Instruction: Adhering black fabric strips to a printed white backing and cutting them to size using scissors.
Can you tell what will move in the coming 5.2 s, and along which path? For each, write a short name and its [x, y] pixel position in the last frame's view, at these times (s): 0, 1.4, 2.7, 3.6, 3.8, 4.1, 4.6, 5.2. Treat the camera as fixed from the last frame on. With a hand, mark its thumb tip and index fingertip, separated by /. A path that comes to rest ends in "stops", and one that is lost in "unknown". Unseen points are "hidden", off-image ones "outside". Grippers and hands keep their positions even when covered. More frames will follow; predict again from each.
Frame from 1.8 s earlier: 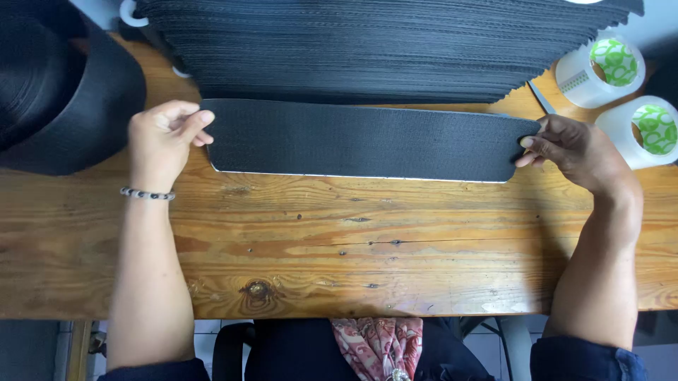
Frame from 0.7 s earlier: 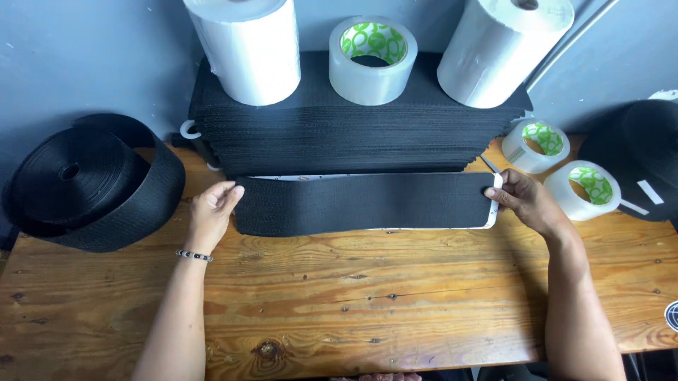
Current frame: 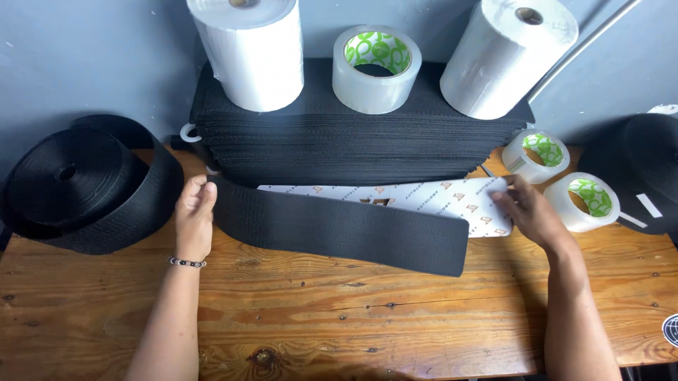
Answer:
black fabric strip: [339, 228] [330, 220] [357, 209] [355, 207] [352, 210] [352, 211] [348, 207] [347, 206]
printed white backing sheet: [387, 199] [366, 234] stops
left hand: [211, 185]/[214, 180] [199, 184]/[204, 179] [235, 211]/[232, 193] [237, 204]/[242, 198] [232, 206]/[238, 203] [229, 206]/[237, 203] [231, 203]/[234, 194] [229, 203]/[236, 200]
right hand: [493, 192]/[498, 195] [447, 230]/[445, 214] [480, 204]/[483, 194] [475, 200]/[476, 197] [474, 200]/[475, 197] stops

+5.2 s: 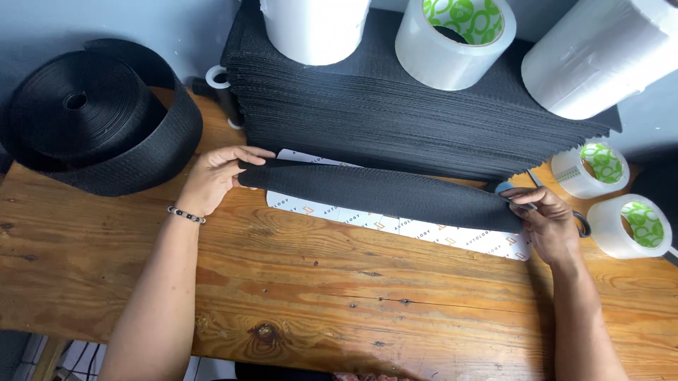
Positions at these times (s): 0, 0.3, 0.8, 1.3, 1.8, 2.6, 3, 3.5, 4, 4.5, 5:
left hand: [251, 167]/[260, 165] [251, 171]/[267, 160] [265, 175]/[266, 154] [262, 163]/[261, 157] [257, 158]/[252, 157] [263, 172]/[262, 156] [272, 179]/[272, 155] [275, 178]/[273, 170] [280, 180]/[284, 164] [281, 182]/[289, 180] [293, 199]/[296, 171]
right hand: [513, 207]/[519, 204] [516, 206]/[520, 201] [515, 205]/[523, 204] [508, 225]/[514, 189] [479, 246]/[486, 196] [486, 240]/[486, 201] [491, 233]/[489, 197] [480, 232]/[485, 208] [475, 223]/[489, 211] [478, 220]/[481, 204] [478, 224]/[482, 202]

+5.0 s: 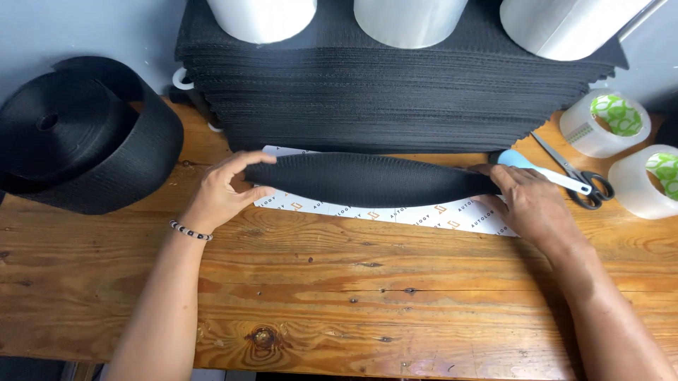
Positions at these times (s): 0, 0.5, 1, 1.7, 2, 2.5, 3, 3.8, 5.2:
black fabric strip: [371, 181] [368, 182] [374, 186] [375, 186] [375, 193] [374, 196] [372, 191] [372, 184] [373, 193]
left hand: [274, 192]/[272, 163] [282, 205]/[287, 151] [288, 194]/[288, 163] [292, 190]/[290, 169] [292, 197]/[290, 168] [294, 216]/[294, 166] [299, 196]/[287, 175] [297, 198]/[298, 162] [295, 188]/[287, 186]
right hand: [480, 197]/[482, 173] [466, 199]/[479, 180] [467, 203]/[471, 182] [466, 205]/[470, 185] [477, 212]/[467, 183] [460, 235]/[462, 176] [460, 215]/[472, 196] [462, 209]/[489, 194] [462, 202]/[466, 198]

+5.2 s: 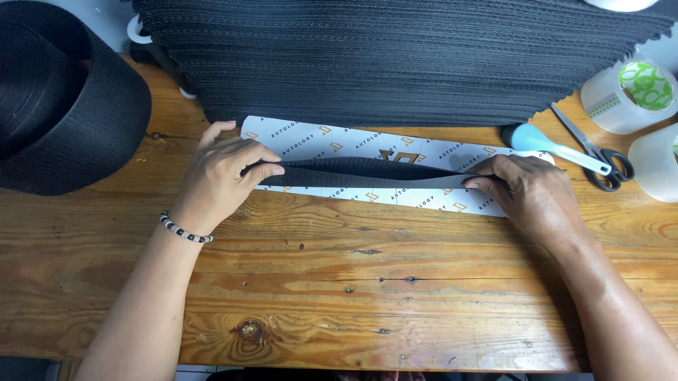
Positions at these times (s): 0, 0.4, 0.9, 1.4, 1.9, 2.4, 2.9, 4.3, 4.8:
black fabric strip: [373, 174] [368, 165] [366, 156] [370, 157] [369, 162] [370, 169] [363, 164] [379, 184] [377, 183]
shiny wrapped white roll: [621, 4] [621, 4] [621, 4] [621, 4] [621, 4] [621, 4] [621, 4] [621, 4] outside
left hand: [282, 167]/[273, 165] [277, 185]/[275, 126] [275, 170]/[276, 128] [273, 170]/[273, 159] [276, 172]/[275, 143] [277, 157]/[271, 162] [260, 186]/[258, 129] [258, 169]/[257, 135] [252, 163]/[248, 122]
right hand: [472, 184]/[477, 179] [460, 208]/[476, 144] [465, 189]/[471, 158] [472, 180]/[483, 169] [468, 188]/[473, 145] [474, 178]/[477, 174] [478, 223]/[480, 140] unknown

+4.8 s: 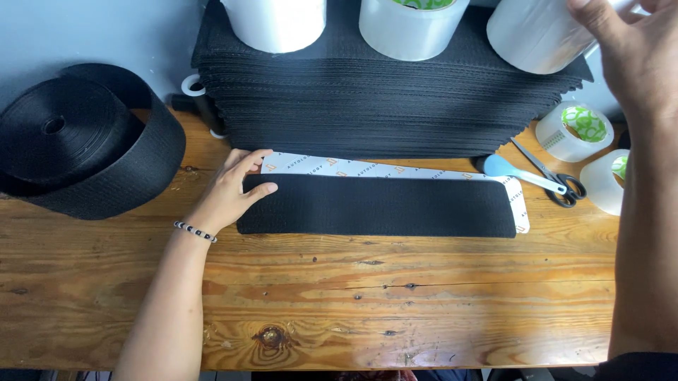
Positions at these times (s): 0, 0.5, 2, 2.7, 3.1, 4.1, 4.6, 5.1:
shiny wrapped white roll: [542, 30] [572, 178] [529, 313] stops
clear tape roll with green core: [411, 23] [411, 23] [411, 23] [420, 26] [410, 83] [356, 318] stops
white film roll: [275, 23] [275, 23] [275, 23] [275, 23] [275, 23] [275, 23] [264, 19] [252, 15]
left hand: [273, 187]/[271, 154] [272, 187]/[270, 155] [288, 158]/[293, 144] [431, 55]/[431, 14] [424, 153]/[403, 113] [293, 95]/[218, 14] unknown
right hand: outside [583, 275]/[605, 192] [552, 296]/[509, 306] [461, 220]/[456, 200] [459, 220]/[454, 201] [454, 219]/[451, 201] stops

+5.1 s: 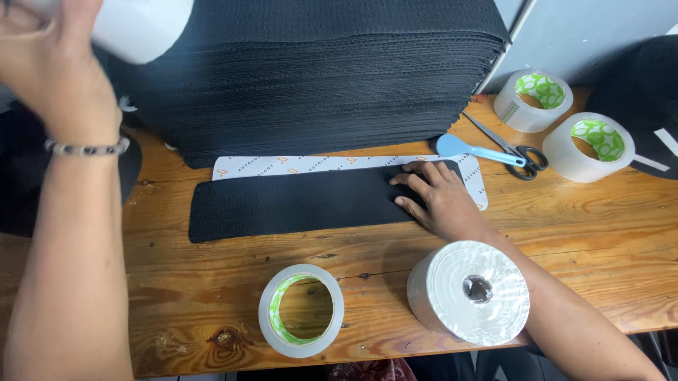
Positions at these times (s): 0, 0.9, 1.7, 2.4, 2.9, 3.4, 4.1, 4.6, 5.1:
black fabric strip: [328, 199] [328, 199] [322, 200] [314, 198] [295, 186] [326, 38] [314, 18] [311, 26] [318, 27]
white film roll: [138, 23] [144, 287] stops
left hand: outside [158, 328]/[113, 300] [199, 221]/[191, 183] [182, 212]/[160, 193] [148, 190]/[159, 180] [81, 36]/[69, 19] [146, 42]/[138, 19] [144, 42]/[140, 23] [152, 52]/[140, 12]
right hand: [396, 199]/[393, 182] [398, 203]/[392, 184] [424, 210]/[424, 167] [427, 219]/[420, 172] [446, 172]/[447, 161] unknown

